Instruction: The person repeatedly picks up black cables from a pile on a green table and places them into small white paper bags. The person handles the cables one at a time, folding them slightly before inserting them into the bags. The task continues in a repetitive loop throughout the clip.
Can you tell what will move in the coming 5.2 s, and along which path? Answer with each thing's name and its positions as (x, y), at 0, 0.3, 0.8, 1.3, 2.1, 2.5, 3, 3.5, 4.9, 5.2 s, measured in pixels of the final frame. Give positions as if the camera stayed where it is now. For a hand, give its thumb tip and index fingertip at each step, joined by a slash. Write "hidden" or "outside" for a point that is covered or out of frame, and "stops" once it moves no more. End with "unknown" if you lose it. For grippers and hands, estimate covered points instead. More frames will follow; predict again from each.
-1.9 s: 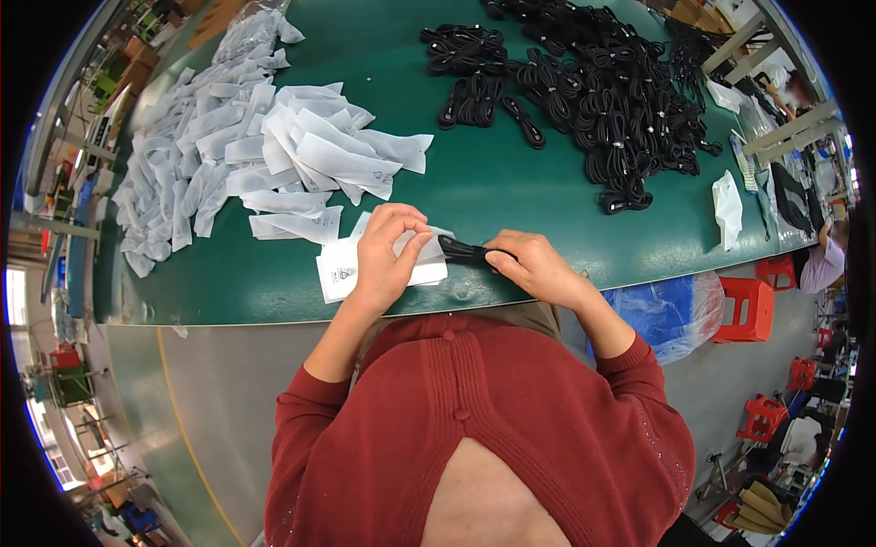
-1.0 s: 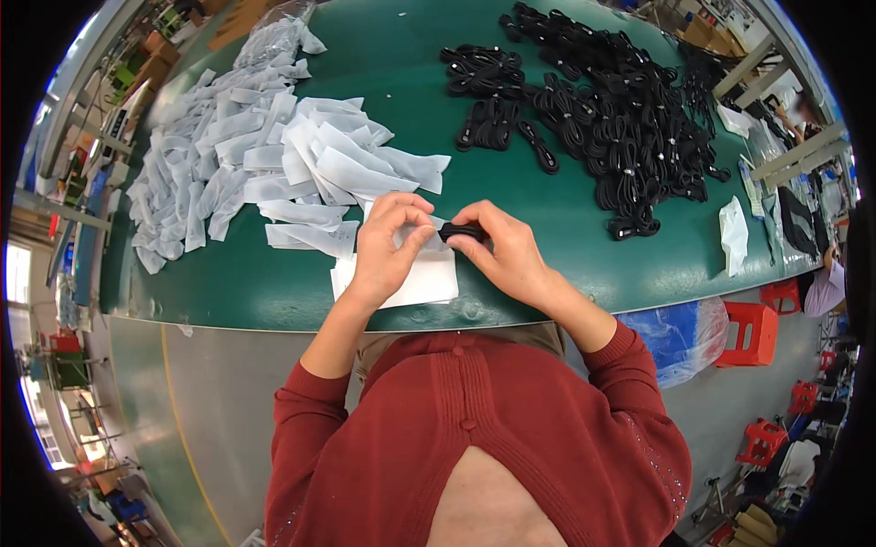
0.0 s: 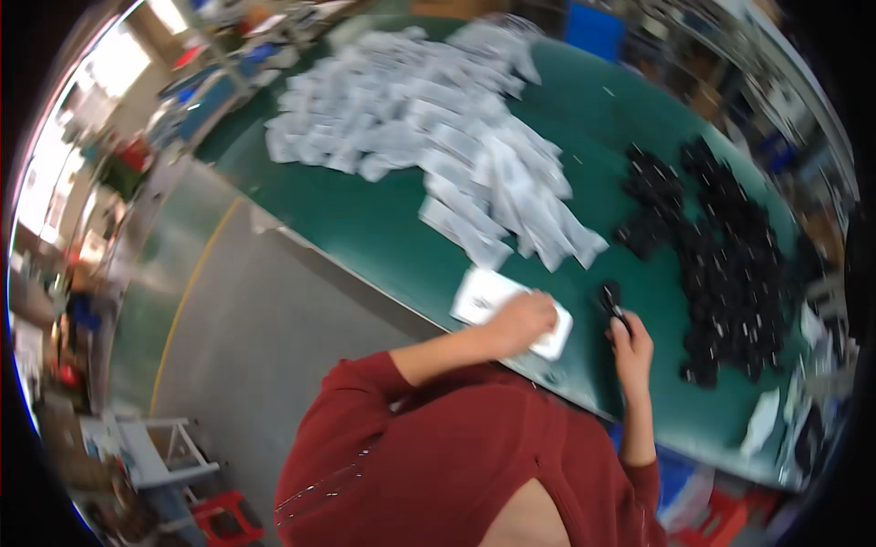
coiled black cable: (616, 312) (593, 337) (573, 353) (582, 319) hidden hidden hidden hidden hidden hidden
small white bag: (509, 312) (506, 311) (525, 299) (532, 302) (488, 215) (488, 215) (488, 215) (488, 215) hidden hidden
coiled black cable: (654, 238) (654, 238) (654, 238) (654, 238) (655, 256) (604, 313) (570, 347) (576, 327) hidden hidden
small white bag: hidden hidden hidden hidden (525, 315) (508, 313) (512, 313) (530, 310) (490, 208) (490, 208)
coiled black cable: (643, 231) (643, 231) (643, 231) (643, 231) (643, 231) (643, 231) (643, 231) (643, 231) (576, 352) (570, 344)
left hand: (546, 331)/(546, 327) (539, 319)/(539, 316) (547, 334)/(549, 331) (558, 298)/(554, 294) (538, 275)/(543, 263) (544, 336)/(543, 329) (540, 325)/(541, 323) (555, 315)/(554, 311) (543, 328)/(543, 326) (553, 333)/(553, 329)
right hand: (614, 322)/(613, 314) (588, 352)/(596, 337) (569, 355)/(560, 355) (568, 328)/(582, 306) (639, 267)/(657, 252) (603, 325)/(611, 301) (577, 363)/(575, 339) (568, 330)/(572, 310) (579, 361)/(581, 340) (574, 336)/(569, 329)

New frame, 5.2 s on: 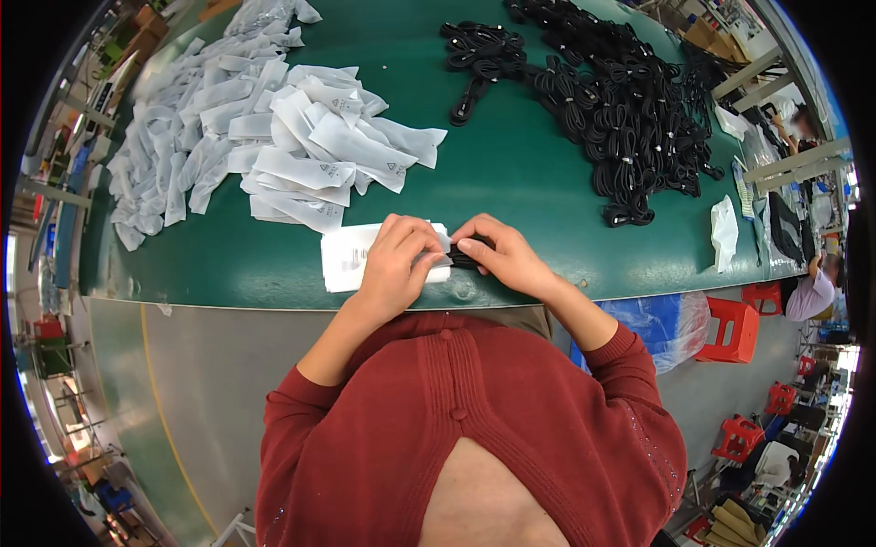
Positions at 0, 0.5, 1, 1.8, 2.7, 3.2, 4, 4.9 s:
small white bag: (386, 254) (307, 119) (299, 146) (299, 146) hidden hidden hidden hidden
coiled black cable: (468, 100) (477, 87) (485, 150) (465, 266) hidden hidden hidden hidden
small white bag: hidden (383, 257) (386, 256) (386, 256) (365, 170) stops
coiled black cable: (630, 216) (630, 216) (630, 216) (630, 216) (590, 213) (517, 223) (468, 268) hidden
small white bag: hidden hidden hidden hidden (384, 255) (385, 256) (385, 257) (383, 160)
left hand: (437, 255)/(433, 251) (278, 107)/(288, 107) (440, 267)/(436, 255) (433, 259)/(431, 255) (432, 258)/(428, 243) (425, 252)/(420, 251) (429, 256)/(423, 253) (341, 133)/(358, 131)
right hand: (462, 244)/(456, 239) (447, 112)/(445, 85) (492, 157)/(491, 142) (467, 260)/(459, 252) (568, 210)/(588, 202) (529, 237)/(527, 212) (472, 262)/(457, 258) (514, 195)/(513, 193)

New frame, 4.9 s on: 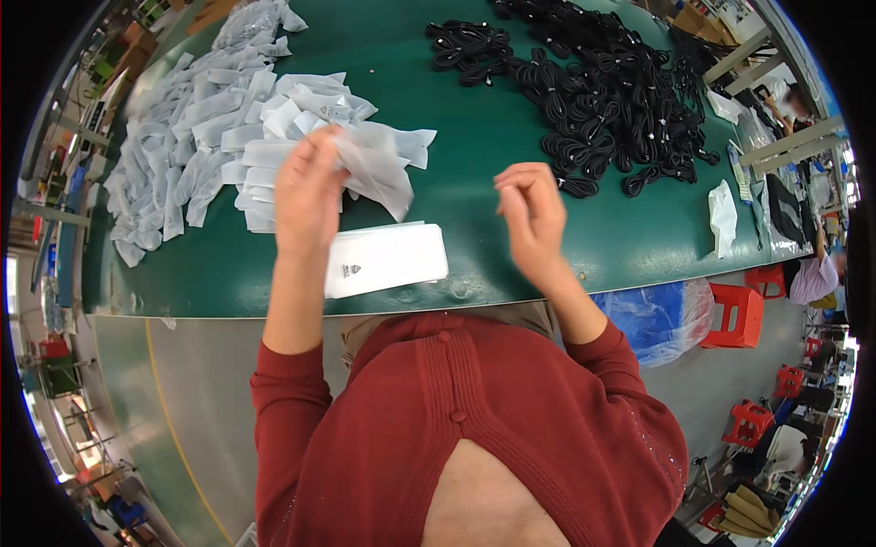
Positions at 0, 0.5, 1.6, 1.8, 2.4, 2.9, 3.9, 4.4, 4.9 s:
small white bag: (370, 164) (273, 260) (273, 260) (273, 260) (276, 261) hidden hidden hidden hidden
coiled black cable: (572, 185) (530, 199) (469, 272) (456, 254) hidden hidden hidden hidden hidden
heap of filled white bags: (315, 144) (315, 144) (315, 144) (315, 144) (307, 155) (259, 131) (242, 124) (245, 138) (245, 138)
bunch of coiled black cables: (469, 51) (469, 51) (469, 51) (469, 51) (469, 51) (469, 51) (470, 87) (486, 123) (516, 134)
coiled black cable: hidden hidden hidden hidden hidden hidden hidden (511, 99) (473, 219)
left hand: (325, 141)/(342, 137) (413, 238)/(412, 222) (429, 265)/(428, 261) (423, 255)/(419, 251) (272, 226)/(228, 199) (291, 204)/(259, 168) (274, 175)/(237, 150) (329, 214)/(320, 198) (428, 265)/(422, 248)
right hand: (503, 190)/(502, 189) (542, 211)/(544, 196) (463, 262)/(468, 276) (450, 265)/(442, 245) (378, 209)/(380, 131) (284, 186)/(280, 121) (463, 111)/(465, 80) (500, 97)/(506, 84) (474, 213)/(466, 208)

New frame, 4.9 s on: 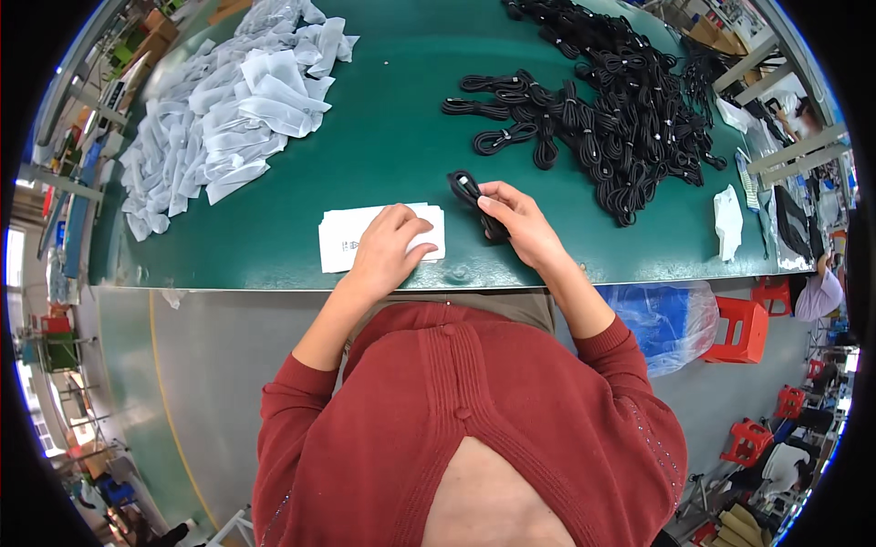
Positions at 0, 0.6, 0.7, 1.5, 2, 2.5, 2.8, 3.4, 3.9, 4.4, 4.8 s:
coiled black cable: (478, 205) (466, 226) (460, 228) (446, 228) hidden hidden hidden hidden hidden hidden hidden
small white bag: (382, 237) (381, 237) (381, 236) (399, 227) (320, 123) (309, 133) stops
coiled black cable: (504, 137) (504, 137) (504, 137) (504, 137) (503, 143) (473, 208) (464, 239) (440, 220) (381, 145) (416, 162) (427, 164)
small white bag: hidden hidden hidden hidden (381, 236) (380, 237) (381, 237) (402, 224) (397, 156) (436, 185) (444, 188)
left hand: (430, 247)/(425, 230) (419, 230)/(417, 226) (416, 229)/(414, 227) (418, 224)/(413, 219) (296, 123)/(292, 111) (423, 236)/(419, 231) (418, 234)/(416, 231) (411, 214)/(406, 215) (357, 122)/(374, 122) (397, 134)/(414, 140) (405, 132)/(424, 142)
right hand: (478, 198)/(471, 194) (476, 237)/(470, 208) (476, 241)/(463, 215) (444, 235)/(439, 211) (513, 149)/(506, 127) (478, 219)/(471, 189) (472, 247)/(457, 223) (443, 242)/(435, 203) (492, 169)/(485, 149) (444, 183)/(430, 168) (449, 181)/(448, 169)

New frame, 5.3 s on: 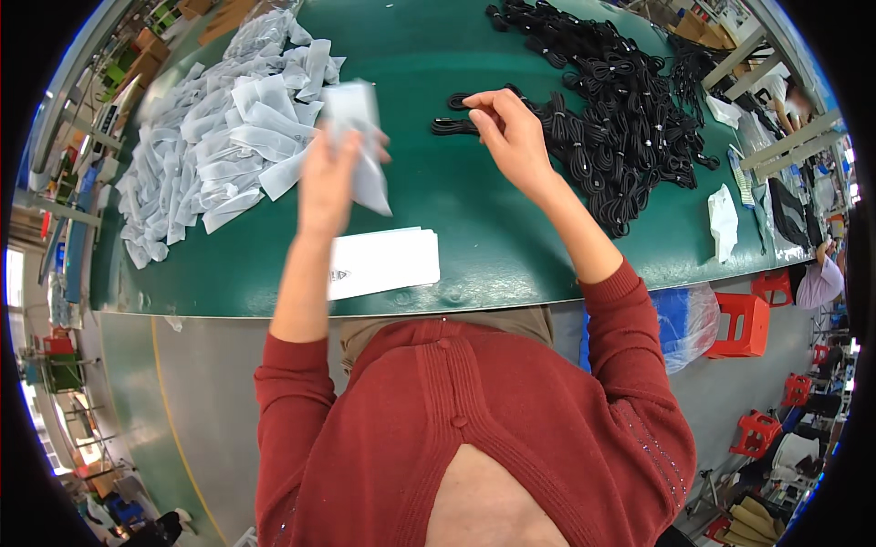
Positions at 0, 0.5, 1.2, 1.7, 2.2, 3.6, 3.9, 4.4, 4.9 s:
small white bag: (356, 144) (304, 159) stops
coiled black cable: (461, 127) (457, 155) (456, 266) (431, 246) hidden hidden hidden hidden hidden
small white bag: (383, 263) (376, 263) (376, 263) (388, 244) (300, 148) (343, 178) stops
coiled black cable: (536, 162) (536, 162) (536, 162) (536, 162) (544, 153) (450, 231) (472, 230) (456, 261) (458, 279)
left hand: (363, 135)/(366, 128) (421, 263)/(417, 251) (412, 261)/(408, 260) (401, 237)/(394, 237) (270, 159)/(261, 149) (434, 239)/(434, 229) (424, 267)/(422, 254) (413, 257)/(410, 256) (431, 275)/(430, 272)
right hand: (476, 113)/(469, 102) (467, 164)/(467, 150) (470, 263)/(460, 255) (436, 261)/(427, 237) (528, 170)/(540, 149) (458, 245)/(467, 237) (477, 238)/(475, 226) (463, 268)/(453, 246) (452, 251)/(461, 261)

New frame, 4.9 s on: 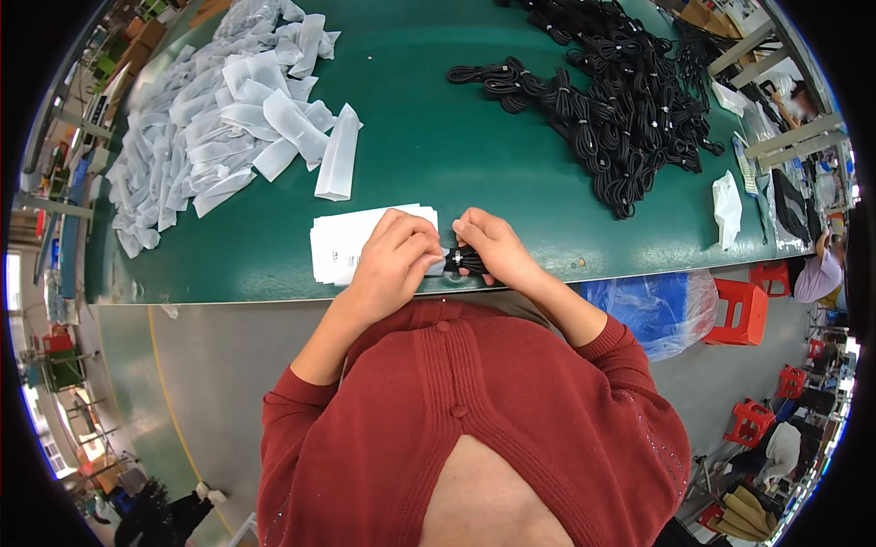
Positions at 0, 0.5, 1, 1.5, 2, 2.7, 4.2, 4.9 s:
coiled black cable: (460, 258) (455, 236) (458, 232) (539, 194) (488, 192) (474, 242) (442, 215) (447, 212)
small white bag: (375, 245) (386, 230) (391, 226) (399, 220) (406, 221) (398, 231) (393, 215) (400, 216)
left hand: (431, 254)/(430, 251) (421, 241)/(416, 237) (404, 222)/(395, 223) (404, 218)/(398, 214) (415, 218)/(410, 212) (431, 230)/(428, 225) (403, 215)/(402, 197) (419, 208)/(416, 205)
right hand: (453, 229)/(462, 239) (458, 191)/(460, 225) (469, 204)/(477, 219) (525, 195)/(543, 160) (505, 208)/(504, 186) (497, 248)/(485, 223) (454, 220)/(453, 204) (451, 219)/(446, 194)

